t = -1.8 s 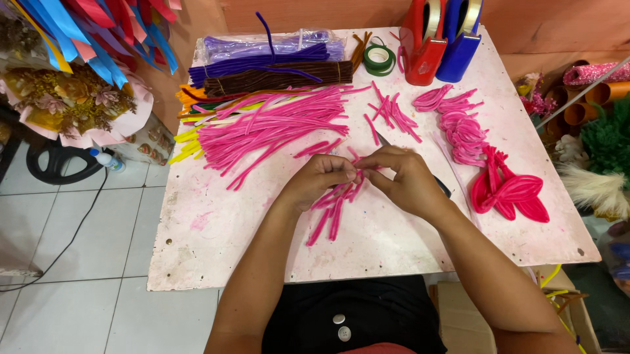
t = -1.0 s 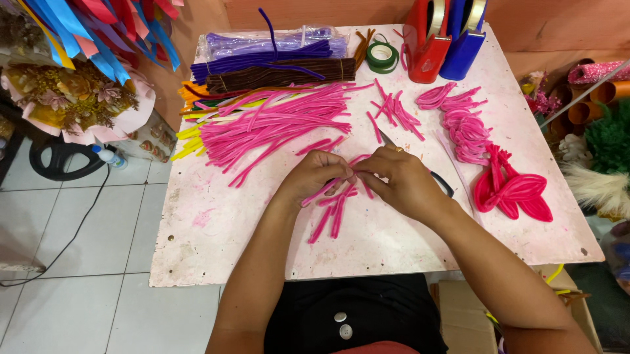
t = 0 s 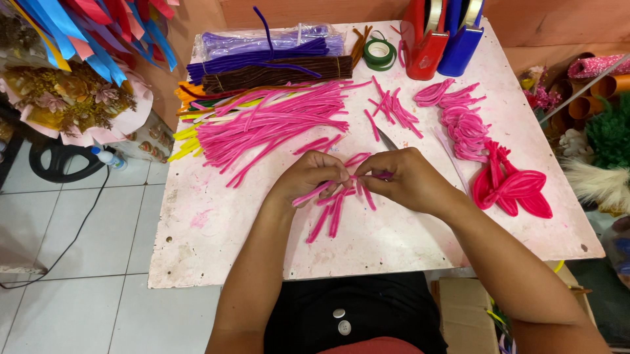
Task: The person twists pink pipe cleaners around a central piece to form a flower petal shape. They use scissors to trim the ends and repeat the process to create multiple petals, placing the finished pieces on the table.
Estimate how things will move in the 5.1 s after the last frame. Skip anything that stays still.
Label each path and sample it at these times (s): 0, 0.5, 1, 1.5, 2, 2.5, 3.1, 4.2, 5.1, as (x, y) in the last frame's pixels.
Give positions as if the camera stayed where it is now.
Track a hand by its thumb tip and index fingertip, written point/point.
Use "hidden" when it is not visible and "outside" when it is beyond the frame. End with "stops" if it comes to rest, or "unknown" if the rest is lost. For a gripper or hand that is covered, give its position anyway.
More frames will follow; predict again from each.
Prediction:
long pink pipe cleaner forming a petal: (352, 178) (351, 150) (350, 145) (342, 145) (302, 129) (358, 153) (348, 147) stops
short pink pipe cleaner piece: (358, 159) (358, 159) (358, 159) (358, 159) (359, 149) (360, 140) (385, 129) (367, 140) (360, 142)
left hand: (347, 175)/(351, 179) (354, 160)/(358, 151) (350, 153)/(351, 145) (343, 155)/(348, 149) (302, 130)/(308, 128) (360, 163)/(362, 156) (346, 157)/(347, 150) (348, 152)/(351, 149) (348, 152)/(350, 149)
right hand: (365, 181)/(354, 180) (350, 152)/(343, 151) (355, 146)/(349, 141) (353, 142)/(342, 136) (343, 170)/(342, 166) (363, 136)/(360, 136) (410, 131)/(395, 125) (384, 133)/(379, 137) (368, 143)/(372, 146)

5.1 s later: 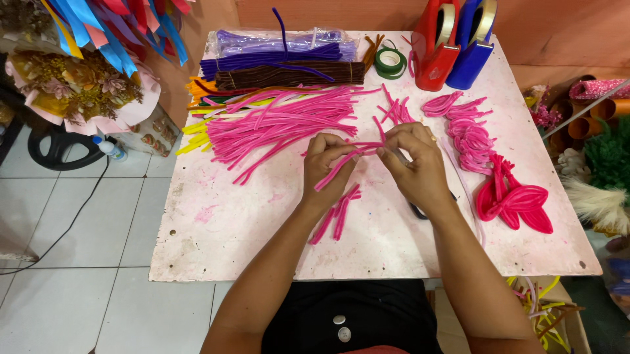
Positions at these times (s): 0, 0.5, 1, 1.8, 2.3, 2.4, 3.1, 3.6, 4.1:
long pink pipe cleaner forming a petal: (360, 150) (364, 150) (366, 154) (363, 150) (363, 150) (361, 149) (328, 128) (341, 135) (370, 156)
short pink pipe cleaner piece: (371, 146) (372, 150) (375, 168) (371, 163) (360, 165) (360, 163) hidden hidden hidden
short pink pipe cleaner piece: (341, 219) (341, 219) (341, 219) (341, 219) (341, 219) (341, 219) (341, 219) (361, 190) (382, 154)
left hand: (358, 155)/(360, 152) (361, 157)/(364, 152) (365, 161)/(366, 155) (363, 156)/(363, 148) (362, 157)/(363, 147) (360, 155)/(361, 146) (329, 134)/(331, 127) (343, 138)/(344, 137) (372, 166)/(376, 157)
right hand: (379, 148)/(382, 151) (373, 154)/(375, 150) (374, 150)/(370, 144) (374, 155)/(371, 146) (367, 153)/(361, 143) (366, 152)/(360, 143) (385, 152)/(378, 151) (377, 176)/(369, 166) (389, 135)/(397, 132)

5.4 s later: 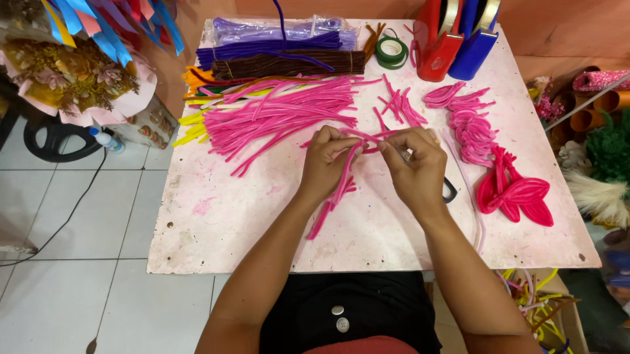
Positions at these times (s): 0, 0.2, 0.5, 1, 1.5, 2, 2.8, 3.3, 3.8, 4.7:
long pink pipe cleaner forming a petal: (362, 143) (362, 143) (360, 142) (353, 140) (353, 143) (352, 142) (315, 117) (336, 134) (354, 145) (350, 140)
short pink pipe cleaner piece: (366, 137) (363, 136) (358, 136) (362, 141) (356, 156) (352, 159) hidden hidden hidden hidden
short pink pipe cleaner piece: (320, 221) (320, 221) (320, 221) (320, 221) (320, 221) (320, 221) (320, 221) (367, 152) (382, 168) (494, 99)
short pink pipe cleaner piece: (341, 195) (341, 195) (341, 195) (341, 195) (341, 195) (341, 195) (331, 206) (356, 199) stops
left hand: (361, 149)/(364, 141) (359, 151)/(360, 145) (357, 149)/(356, 143) (352, 147)/(346, 143) (353, 153)/(351, 147) (350, 149)/(348, 147) (316, 128)/(318, 124) (344, 143)/(343, 138) (357, 160)/(358, 154) (355, 146)/(349, 138)
right hand: (380, 141)/(383, 144) (371, 142)/(378, 146) (369, 135)/(371, 138) (363, 142)/(356, 135) (362, 146)/(356, 141) (361, 145)/(359, 141) (330, 201)/(321, 201) (375, 156)/(371, 158) (382, 154)/(375, 162) (515, 115)/(505, 127)

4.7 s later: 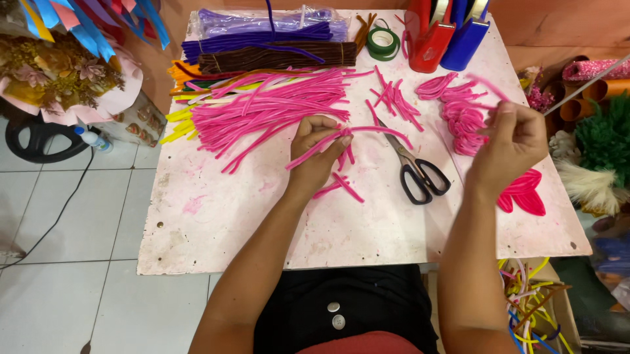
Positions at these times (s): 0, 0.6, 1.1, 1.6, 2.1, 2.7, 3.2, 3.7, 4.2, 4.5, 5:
long pink pipe cleaner forming a petal: (344, 132) (361, 139) (360, 141) (367, 146) (367, 139) (367, 142) (371, 144) (368, 162) (367, 166) (368, 165) (367, 158)
short pink pipe cleaner piece: (489, 88) (373, 137) (379, 142) (374, 155) (373, 161) (372, 166) (375, 167) hidden hidden hidden hidden
left hand: (349, 138)/(343, 130) (360, 145)/(360, 139) (361, 151)/(360, 143) (365, 155)/(367, 152) (365, 145)/(367, 138) (369, 144)/(367, 133) (367, 142)/(373, 140) (373, 156)/(375, 149) (374, 168)/(352, 124) (374, 169)/(349, 124) (370, 164)/(374, 163)
right hand: (510, 104)/(500, 115) (376, 136)/(377, 134) (372, 144)/(364, 137) (376, 150)/(368, 138) (377, 141)/(374, 133) (373, 147)/(370, 141) (372, 145)/(372, 142) (380, 162)/(369, 140) (381, 168)/(368, 164) (374, 160)/(380, 165) (378, 154)/(378, 155)

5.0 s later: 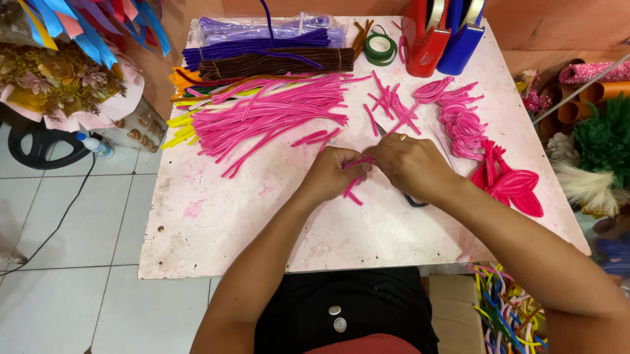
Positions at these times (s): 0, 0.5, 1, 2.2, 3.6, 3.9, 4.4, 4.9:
long pink pipe cleaner forming a petal: (364, 161) (360, 158) (357, 168) (375, 189) (374, 160) (366, 160) stops
left hand: (367, 168)/(371, 167) (361, 162)/(367, 160) (361, 171)/(362, 176) (371, 196)/(380, 196) (373, 157)/(377, 141) (362, 164)/(362, 159) (360, 155)/(360, 151) (356, 160)/(362, 154)
right hand: (374, 158)/(375, 159) (375, 157)/(376, 160) (376, 165)/(379, 170) (380, 188)/(376, 184) (379, 160)/(377, 161) (370, 160)/(368, 157) (370, 162)/(362, 163) (376, 164)/(368, 166)

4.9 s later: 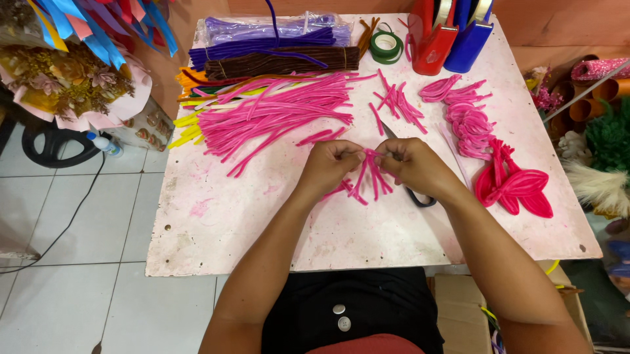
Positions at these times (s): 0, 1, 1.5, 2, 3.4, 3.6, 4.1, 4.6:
left hand: (361, 159)/(368, 153) (370, 164)/(374, 156) (374, 166)/(376, 152) (371, 166)/(373, 154) (366, 165)/(371, 156) (367, 167)/(371, 160) (358, 146)/(360, 136) (355, 138)/(355, 128)
right hand: (381, 163)/(374, 165) (388, 165)/(385, 169) (375, 171)/(374, 169) (374, 172)/(378, 173) (379, 174)/(384, 175) (388, 167)/(389, 172) (379, 168)/(378, 181) (365, 170)/(358, 181)

